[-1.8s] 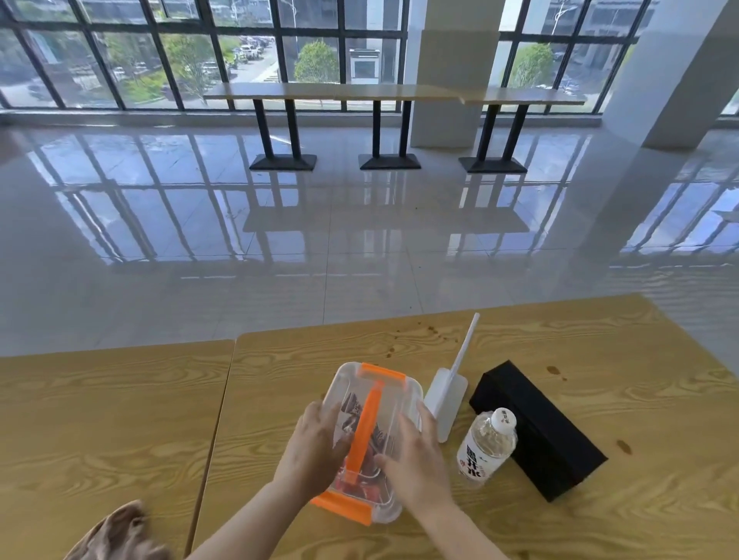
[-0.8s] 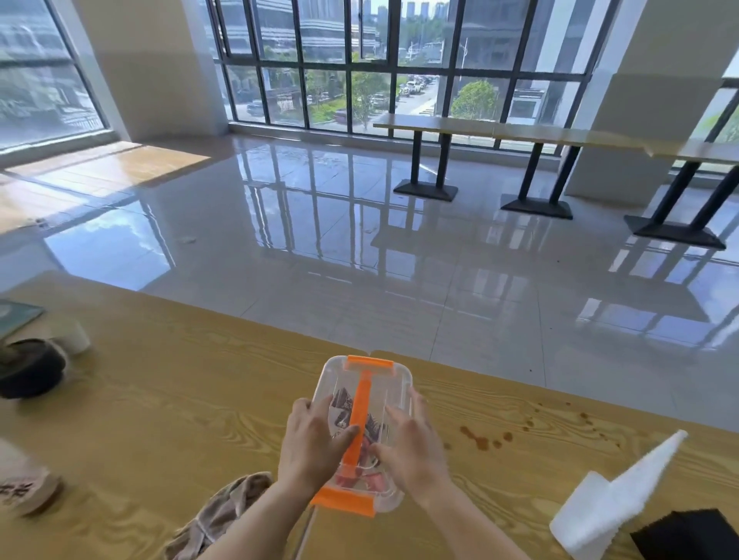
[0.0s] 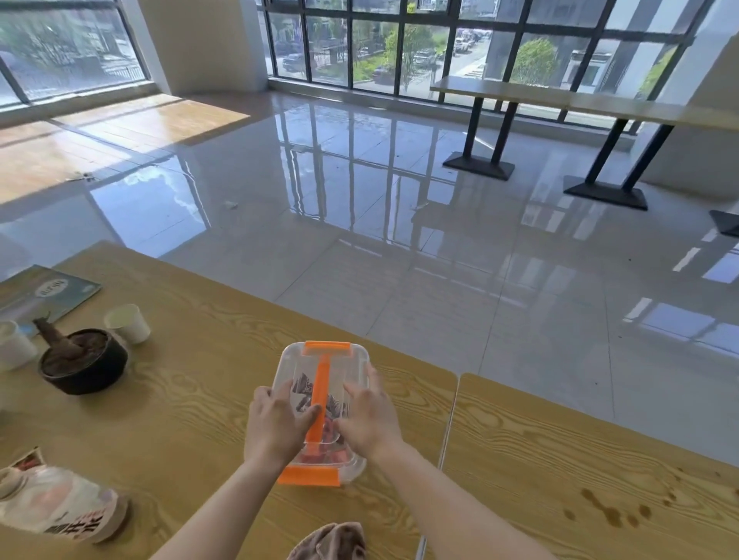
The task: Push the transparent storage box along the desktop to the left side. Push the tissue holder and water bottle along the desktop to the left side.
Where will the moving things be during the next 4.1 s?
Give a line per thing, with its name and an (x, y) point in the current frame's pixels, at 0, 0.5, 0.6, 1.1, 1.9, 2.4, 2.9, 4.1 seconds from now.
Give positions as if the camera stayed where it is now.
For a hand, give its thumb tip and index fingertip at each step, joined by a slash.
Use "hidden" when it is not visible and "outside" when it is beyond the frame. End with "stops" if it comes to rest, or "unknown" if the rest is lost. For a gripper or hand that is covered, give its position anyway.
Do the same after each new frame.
transparent storage box with orange handle: (320, 412) (294, 408) (294, 408) (295, 407) (287, 403) stops
white plastic stand (tissue holder): outside outside outside outside outside outside outside (677, 530)
left hand: (317, 403)/(294, 383) (289, 403)/(274, 380) (290, 402)/(277, 379) (307, 408)/(294, 378) (536, 498)/(520, 440) outside outside (679, 509)/(688, 508)
right hand: (331, 416)/(340, 389) (309, 409)/(312, 375) (310, 407)/(312, 377) (313, 413)/(324, 385) (581, 533)/(602, 487) outside outside outside

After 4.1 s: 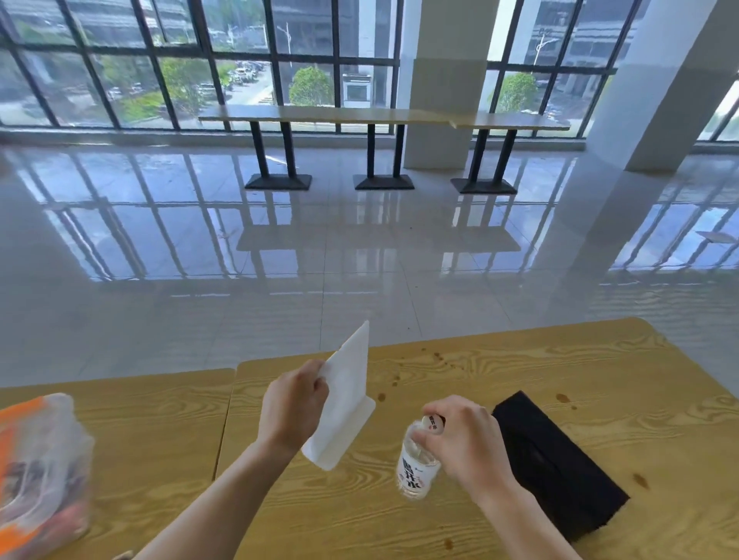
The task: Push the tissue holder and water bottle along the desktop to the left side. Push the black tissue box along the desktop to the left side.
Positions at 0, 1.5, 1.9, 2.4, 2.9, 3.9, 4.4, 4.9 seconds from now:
white plastic stand (tissue holder): (343, 395) (138, 387) (142, 385) (141, 384) (140, 381) (129, 387) stops
clear water bottle with white label: (419, 460) (190, 396) (190, 392) (188, 395) (184, 391) stops
left hand: (316, 379)/(326, 375) (75, 379)/(88, 374) (75, 388)/(88, 366) (86, 396)/(91, 364) (96, 399)/(94, 369) (285, 416)/(287, 380) (434, 426)/(435, 391) (523, 447)/(538, 409)
right hand: (411, 431)/(422, 405) (144, 369)/(154, 348) (145, 363)/(151, 344) (147, 363)/(149, 347) (152, 370)/(158, 344) (351, 399)/(354, 373) (504, 433)/(511, 403) (547, 475)/(591, 426)

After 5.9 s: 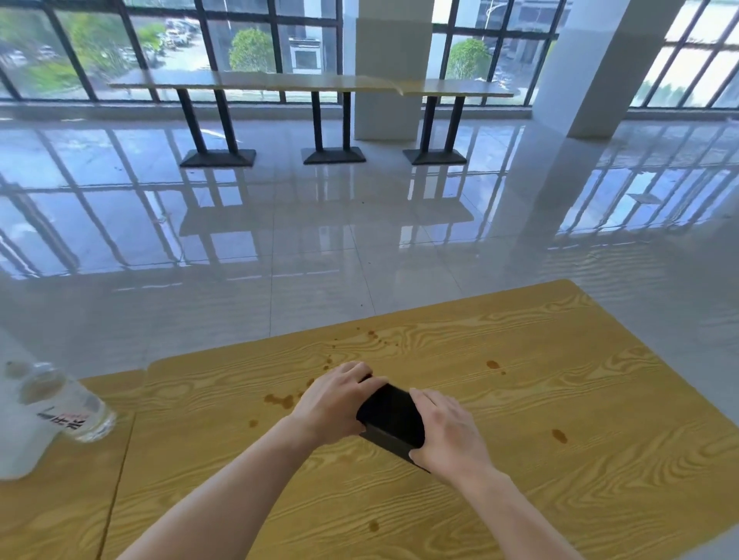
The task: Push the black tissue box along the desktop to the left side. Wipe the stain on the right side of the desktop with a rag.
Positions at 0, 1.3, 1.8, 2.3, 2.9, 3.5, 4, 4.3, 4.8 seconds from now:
black tissue box: (393, 418) (38, 497) (38, 484) (40, 484) (45, 480) stops
brown rag: outside outside outside outside outside outside outside outside (314, 550)
left hand: (368, 422)/(387, 379) outside outside outside outside outside outside outside (299, 552)/(297, 550)
right hand: (406, 447)/(411, 383) (70, 493)/(24, 451) (64, 470)/(18, 439) (58, 482)/(20, 440) (13, 540)/outside outside outside outside (327, 556)/(313, 532)

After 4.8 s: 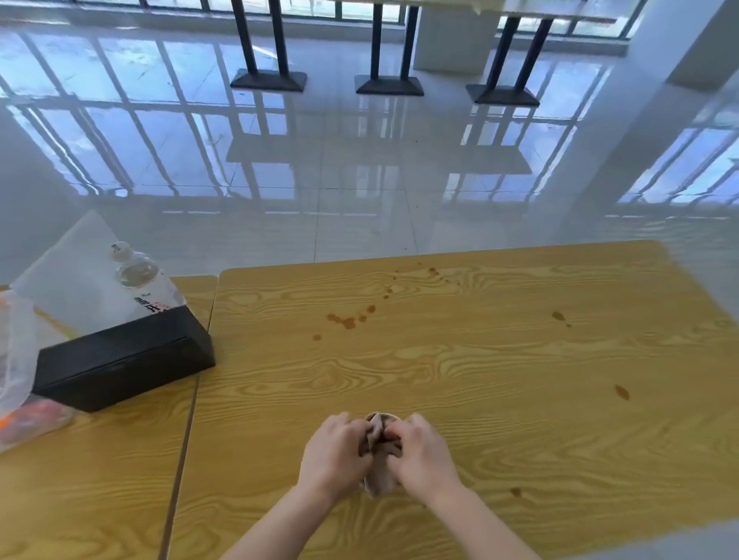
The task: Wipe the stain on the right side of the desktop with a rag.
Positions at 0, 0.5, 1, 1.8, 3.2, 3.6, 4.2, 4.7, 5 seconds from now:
brown rag: (380, 450) (366, 469) (410, 487) (412, 466) (533, 456) (579, 442) (624, 420) (637, 405) (571, 427)
left hand: (366, 449)/(364, 447) (331, 457)/(331, 418) (352, 462)/(337, 415) (354, 464)/(340, 413) (431, 447)/(431, 409) (531, 401)/(521, 366) (535, 399)/(526, 364) stops
right hand: (391, 457)/(378, 436) (341, 504)/(365, 456) (387, 511)/(407, 469) (396, 496)/(408, 450) (528, 469)/(535, 430) (577, 453)/(591, 418) (632, 424)/(638, 392) (637, 402)/(652, 377) (583, 440)/(580, 399)

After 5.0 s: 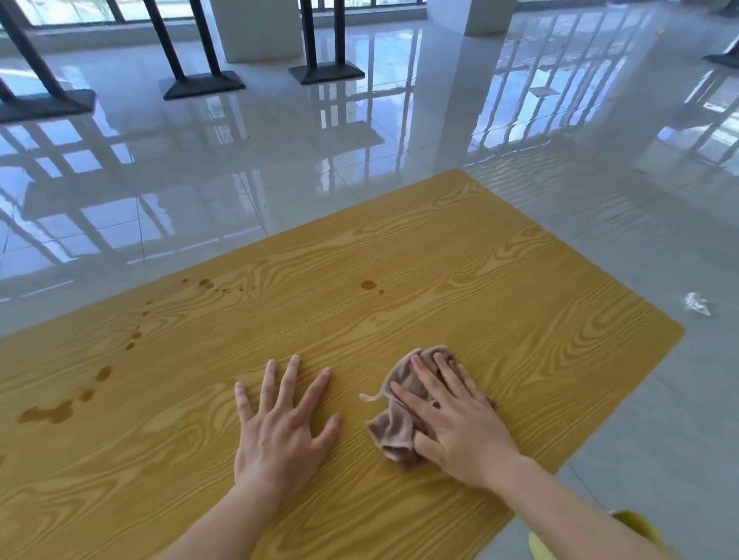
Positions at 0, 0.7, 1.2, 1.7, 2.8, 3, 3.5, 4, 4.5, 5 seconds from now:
brown rag: (421, 404) (427, 305) (447, 303) (470, 264) (376, 280) (395, 288) (356, 309) (304, 313) (266, 286) (253, 277)
left hand: (337, 413)/(324, 365) (334, 412)/(317, 374) (341, 384)/(324, 359) (350, 331)/(326, 303) (334, 333)/(320, 310) (331, 333)/(315, 314) (238, 376)/(217, 345) (230, 374)/(202, 349) (231, 378)/(203, 353) (234, 381)/(205, 357)
right hand: (411, 432)/(396, 381) (405, 304)/(417, 279) (424, 305)/(441, 281) (453, 268)/(459, 247) (352, 300)/(348, 269) (380, 310)/(369, 278) (341, 337)/(326, 303) (296, 339)/(276, 309) (250, 307)/(241, 279) (231, 294)/(226, 269)

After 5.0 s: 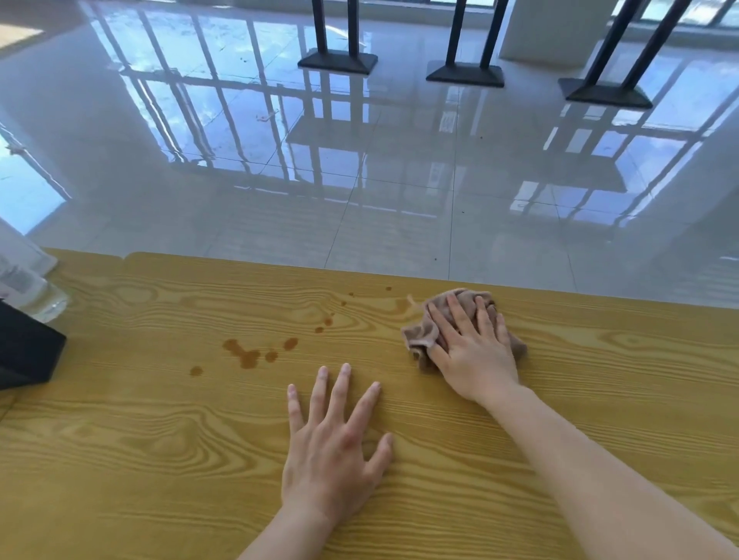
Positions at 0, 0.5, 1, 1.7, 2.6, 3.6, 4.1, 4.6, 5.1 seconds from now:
brown rag: (458, 328) (446, 317) (432, 327) (361, 312) (304, 333) (263, 348) (251, 341) (218, 340) (227, 426)
left hand: (389, 438)/(373, 387) (389, 437)/(373, 386) (307, 428)/(295, 381) (197, 418)/(156, 381) (197, 420)/(155, 382) (177, 424)/(158, 379) (136, 446)/(122, 392) (123, 444)/(118, 399) (106, 445)/(107, 416)
right hand: (429, 335)/(434, 301) (419, 330)/(419, 296) (399, 331)/(410, 301) (335, 323)/(330, 292) (275, 349)/(279, 310) (227, 366)/(242, 322) (215, 355)/(231, 314) (176, 360)/(196, 317) (182, 465)/(197, 405)

